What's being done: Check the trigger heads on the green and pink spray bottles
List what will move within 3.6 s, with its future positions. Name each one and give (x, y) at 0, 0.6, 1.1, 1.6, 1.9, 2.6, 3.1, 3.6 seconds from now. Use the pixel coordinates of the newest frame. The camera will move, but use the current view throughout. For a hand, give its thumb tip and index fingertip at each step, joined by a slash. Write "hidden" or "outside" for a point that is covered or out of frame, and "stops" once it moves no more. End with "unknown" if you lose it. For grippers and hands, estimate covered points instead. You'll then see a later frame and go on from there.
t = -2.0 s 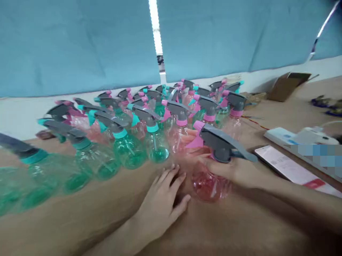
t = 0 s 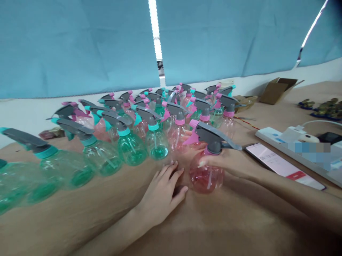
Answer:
pink spray bottle with grey trigger head: (207, 168) (207, 167) (235, 139) (259, 117) (246, 118) (243, 122) (241, 124) (241, 124)
left hand: (185, 188)/(184, 170) (186, 186)/(185, 170) (198, 185)/(198, 170) (229, 174)/(230, 162) (234, 165)/(234, 154) (237, 160)/(237, 151) (232, 167)/(233, 156) (173, 200)/(176, 181)
right hand: (192, 161)/(198, 159) (208, 176)/(208, 159) unknown

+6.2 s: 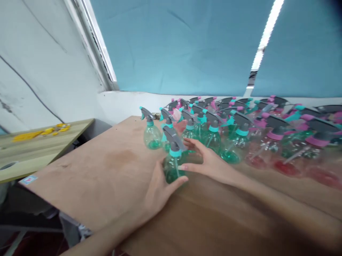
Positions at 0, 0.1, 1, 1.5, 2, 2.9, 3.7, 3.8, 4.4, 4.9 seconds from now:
green spray bottle with grey trigger head: (175, 165) (201, 171) (251, 161) (289, 153) (282, 156) (282, 159) (283, 158) (284, 157) (292, 152) (285, 158)
left hand: (192, 179)/(178, 158) (208, 185)/(191, 160) (239, 199)/(231, 167) (235, 197)/(232, 170) (233, 194)/(231, 172) stops
right hand: (182, 169)/(182, 140) (193, 167)/(194, 138) unknown

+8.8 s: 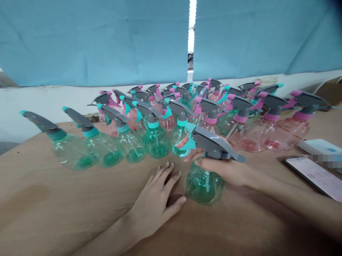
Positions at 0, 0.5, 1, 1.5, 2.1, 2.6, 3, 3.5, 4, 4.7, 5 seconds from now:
green spray bottle with grey trigger head: (206, 176) (207, 177) (205, 176) (204, 176) (205, 175) (205, 175) (208, 174) (207, 175) (177, 186) outside outside
left hand: (183, 198)/(181, 175) (183, 198)/(181, 174) (183, 198)/(181, 175) (184, 198)/(181, 175) (184, 198)/(182, 176) (183, 198)/(181, 175) (183, 198)/(181, 175) (183, 198)/(181, 175) (176, 208)/(172, 180) unknown
right hand: (200, 162)/(197, 153) (203, 163)/(196, 157) (195, 159)/(184, 142) (196, 158)/(190, 147) (197, 159)/(190, 148) (198, 159)/(197, 151) (201, 159)/(199, 158) (198, 158)/(187, 143) (167, 165)/(157, 150) outside outside

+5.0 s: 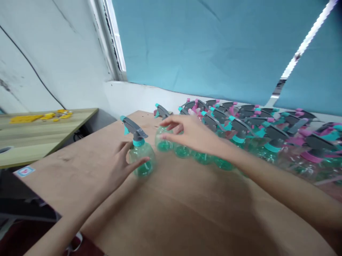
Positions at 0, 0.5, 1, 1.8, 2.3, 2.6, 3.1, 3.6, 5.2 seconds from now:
green spray bottle with grey trigger head: (142, 156) (142, 134) (143, 133) (145, 130) stops
green spray bottle with grey trigger head: (164, 136) (164, 136) (162, 138) (161, 141) (184, 187) (236, 204) (303, 219) (310, 218) (331, 224)
left hand: (148, 155)/(141, 147) (144, 132)/(140, 125) unknown
right hand: (162, 138)/(159, 127) (157, 114)/(165, 106) (160, 116)/(161, 109) (156, 120)/(156, 113) (193, 168)/(184, 149) (294, 214)/(267, 172) outside/(324, 182) outside outside/(340, 198)

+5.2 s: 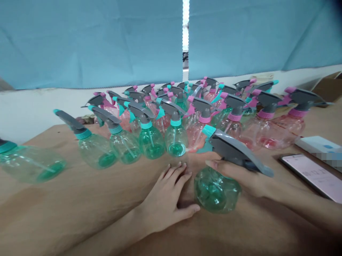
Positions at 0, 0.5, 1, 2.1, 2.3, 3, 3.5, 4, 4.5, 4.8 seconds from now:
right hand: (208, 163)/(201, 168) (203, 162)/(190, 155) (203, 164)/(187, 141) (209, 167)/(189, 150) (212, 167)/(199, 154) (209, 166)/(193, 161) (207, 162)/(193, 160) (198, 159)/(194, 153) (201, 168)/(195, 165) (200, 164)/(197, 163)

